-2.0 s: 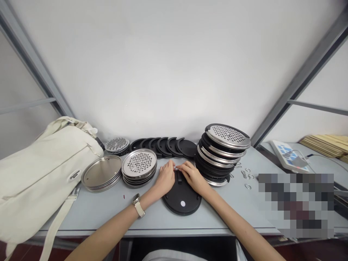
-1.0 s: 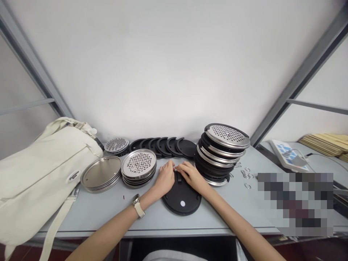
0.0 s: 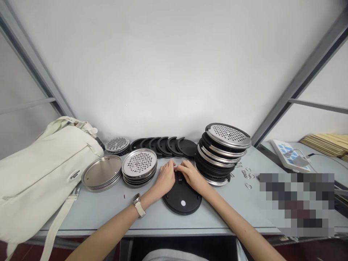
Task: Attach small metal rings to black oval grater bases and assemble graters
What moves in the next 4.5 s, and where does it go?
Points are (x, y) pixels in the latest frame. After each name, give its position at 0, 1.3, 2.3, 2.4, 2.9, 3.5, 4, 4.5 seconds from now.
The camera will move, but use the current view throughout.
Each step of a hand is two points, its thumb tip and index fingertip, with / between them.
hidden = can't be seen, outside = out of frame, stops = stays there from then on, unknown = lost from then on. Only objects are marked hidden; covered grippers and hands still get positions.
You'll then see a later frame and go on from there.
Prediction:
left hand: (171, 171)/(176, 168) (171, 171)/(176, 168) (172, 170)/(177, 170) (173, 169)/(177, 170) (175, 170)/(179, 172) (176, 170)/(180, 174) (178, 171)/(183, 173) (178, 171)/(184, 171)
right hand: (180, 169)/(173, 171) (182, 172)/(176, 173) (183, 172)/(180, 174) (183, 172)/(180, 175) (184, 171)/(182, 174) (181, 159)/(179, 164) (184, 166)/(179, 163) (184, 167)/(179, 164)

